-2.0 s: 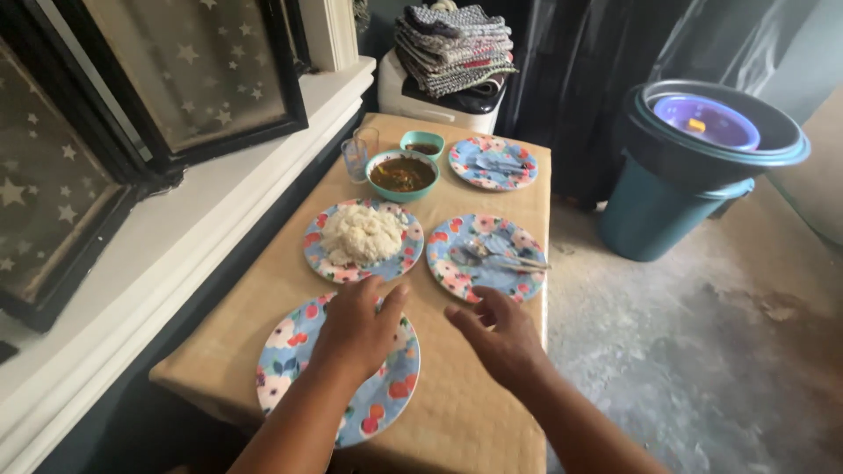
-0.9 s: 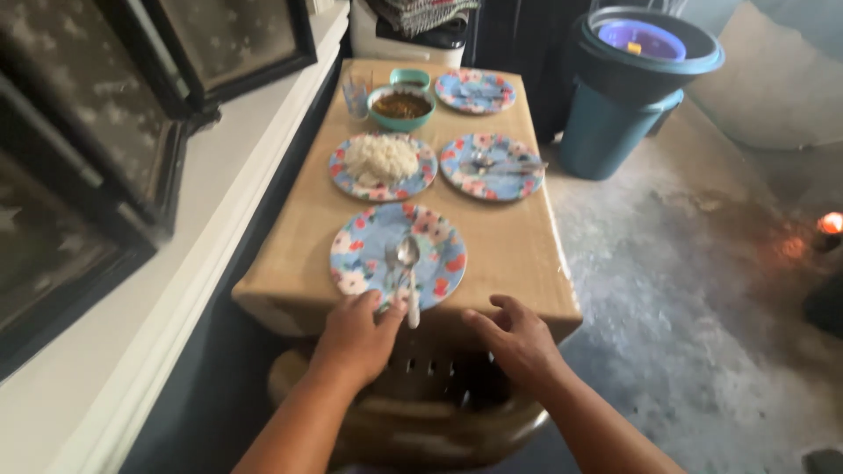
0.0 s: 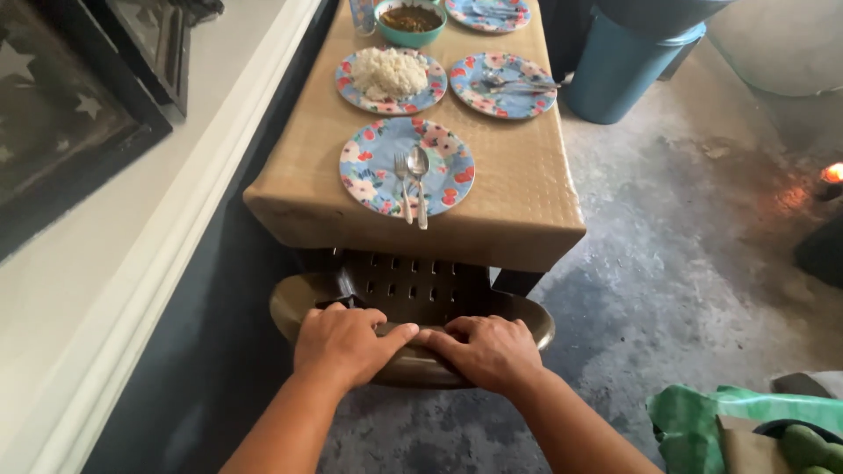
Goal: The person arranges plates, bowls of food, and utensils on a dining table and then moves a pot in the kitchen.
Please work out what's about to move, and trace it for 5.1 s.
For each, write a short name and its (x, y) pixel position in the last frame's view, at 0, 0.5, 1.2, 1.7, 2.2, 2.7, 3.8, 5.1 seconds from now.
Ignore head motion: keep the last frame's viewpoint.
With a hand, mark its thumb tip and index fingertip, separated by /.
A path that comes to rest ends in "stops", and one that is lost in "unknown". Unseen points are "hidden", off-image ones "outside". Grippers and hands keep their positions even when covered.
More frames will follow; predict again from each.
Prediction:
brown plastic armchair: (411, 309) (406, 332) (400, 359) (389, 371) (398, 373) (409, 372) (394, 399) (395, 413)
brown plastic armchair: hidden hidden hidden (381, 456) (398, 458) (397, 451) (491, 471) (491, 471)
left hand: (412, 331)/(379, 325) (413, 370)/(372, 356) outside/(381, 408) (312, 462)/(349, 425) (328, 459)/(345, 433) (344, 450)/(357, 419) (284, 393)/(268, 381) (286, 390)/(279, 381)
right hand: (427, 337)/(451, 337) (412, 423)/(442, 360) outside/(446, 412) outside/(422, 438) outside/(438, 440) outside/(464, 421) outside/(484, 445) (489, 448)/(526, 428)

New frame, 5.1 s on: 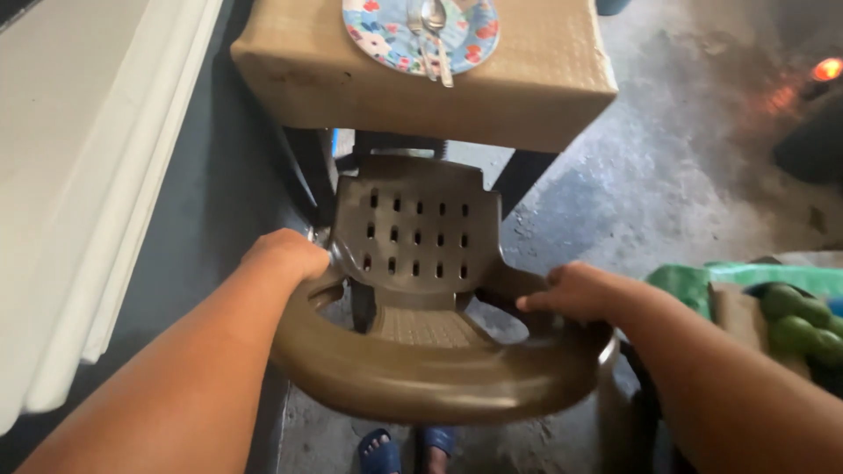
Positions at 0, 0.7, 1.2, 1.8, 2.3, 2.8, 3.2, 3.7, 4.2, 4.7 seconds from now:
brown plastic armchair: (418, 290) (420, 288) (426, 289) (435, 316) (440, 388) (429, 450) outside outside hidden hidden
left hand: (312, 264)/(301, 259) (303, 274)/(291, 266) (291, 256)/(262, 244) (238, 259)/(203, 249) (178, 329)/(139, 295) (100, 374)/(53, 344) (33, 427)/outside outside unknown
right hand: (521, 305)/(551, 291) (537, 300)/(571, 300) (581, 292)/(609, 288) (650, 318)/(675, 303) (727, 382)/(769, 365) (770, 460)/(819, 427) outside outside unknown

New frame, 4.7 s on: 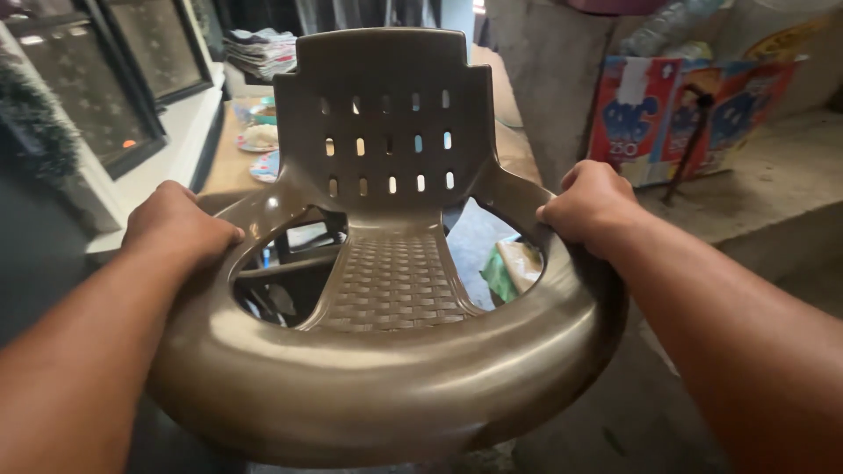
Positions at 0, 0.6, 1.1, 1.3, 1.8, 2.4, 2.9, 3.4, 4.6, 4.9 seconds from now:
brown plastic armchair: (391, 230) (415, 226) (406, 218) (410, 213) (422, 200) (426, 194) (426, 209) (427, 235) stops
left hand: (241, 236)/(188, 208) (291, 230)/(255, 204) (304, 219)/(277, 196) (315, 215)/(289, 196) (335, 203)/(313, 186) (358, 192)/(341, 177) (368, 202)/(355, 189) (377, 222)/(360, 210) (389, 226)/(384, 232) (394, 221)/(392, 232)
right hand: (541, 215)/(566, 193) (542, 207)/(566, 186) (519, 202)/(538, 188) (518, 196)/(533, 186) (517, 187)/(526, 180) (506, 193)/(523, 184) (500, 215)/(514, 211) (501, 242)/(513, 240) (499, 245)/(518, 247) (500, 246)/(504, 256)

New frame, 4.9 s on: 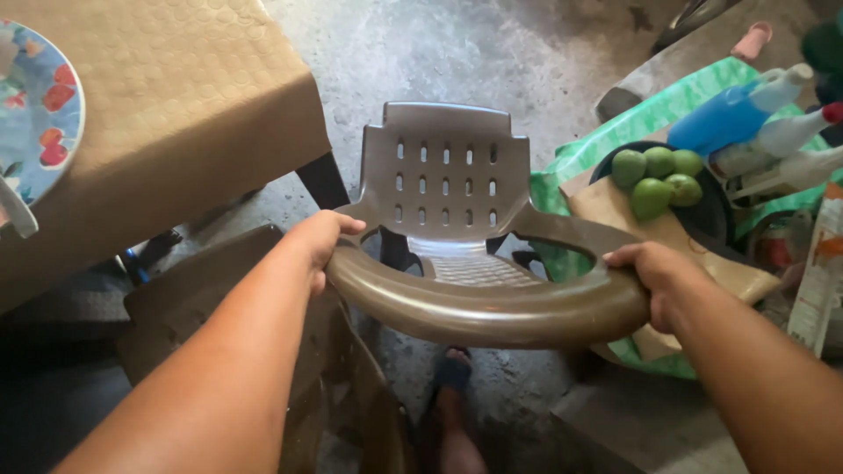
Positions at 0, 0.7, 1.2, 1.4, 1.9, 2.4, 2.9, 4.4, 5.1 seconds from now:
brown plastic armchair: (448, 244) (459, 103) (456, 12) (448, 17) (433, 13) (413, 1) outside outside outside
left hand: (360, 223)/(359, 236) (372, 87)/(367, 99) (424, 62)/outside (413, 62)/outside (431, 25)/outside (417, 28)/(372, 11) (426, 23)/(395, 40) outside outside
right hand: (606, 256)/(606, 266) (649, 55)/(627, 64) outside/(564, 2) outside outside outside outside outside outside

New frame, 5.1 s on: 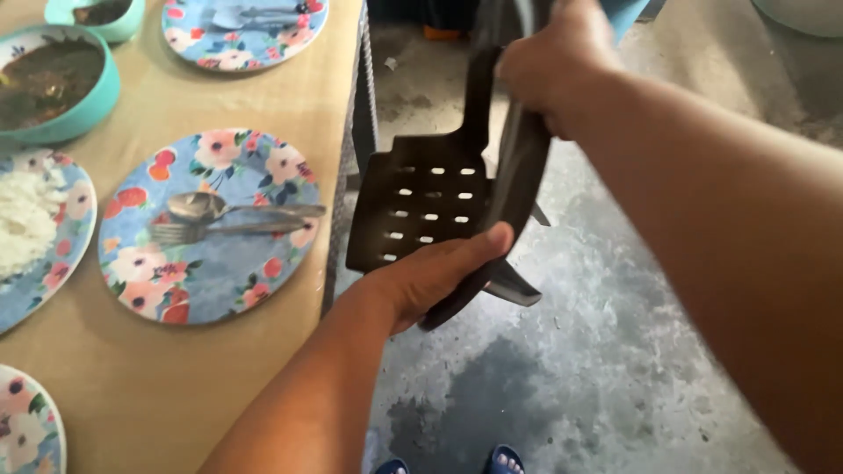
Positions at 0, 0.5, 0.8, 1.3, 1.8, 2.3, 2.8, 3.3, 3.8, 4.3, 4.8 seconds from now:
brown plastic armchair: (468, 198) (481, 188) (482, 179) (464, 182) (465, 186) (463, 221) (444, 226) (439, 271) (437, 264) (440, 250) (432, 247)
left hand: (503, 231)/(504, 257) (552, 190)/(537, 253) (551, 172)/(541, 230) (531, 170)/(548, 208) (547, 147)/(552, 199) (555, 200)/(556, 247) (556, 191)/(551, 245) (519, 307)/(485, 335) (497, 326)/(473, 337) (512, 308)/(477, 327) (494, 306)/(454, 323)
right hand: (505, 63)/(532, 53) (531, 51)/(566, 20) (552, 36)/(589, 14) (565, 46)/(565, 44) (568, 42)/(563, 42) (581, 53)/(581, 65) (566, 56)/(556, 55) (563, 127)/(542, 117) (557, 111)/(540, 100) (566, 134)/(555, 83) (537, 114)/(523, 73)

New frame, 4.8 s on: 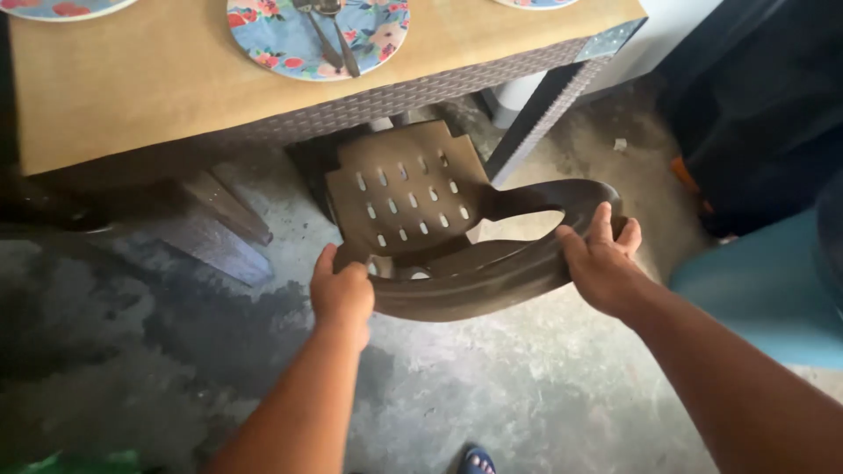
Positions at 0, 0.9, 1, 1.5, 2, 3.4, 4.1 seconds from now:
brown plastic armchair: (435, 240) (428, 218) (430, 218) (433, 217) (414, 210) (414, 210) hidden
left hand: (357, 263)/(336, 243) (355, 256)/(327, 244) (360, 248)/(328, 234) (372, 230)/(312, 233) (202, 164)/(134, 149) outside outside
right hand: (562, 224)/(609, 201) (558, 208)/(598, 177) (556, 210)/(598, 181) (547, 211)/(581, 169) (374, 143)/(436, 49) (114, 29)/outside outside

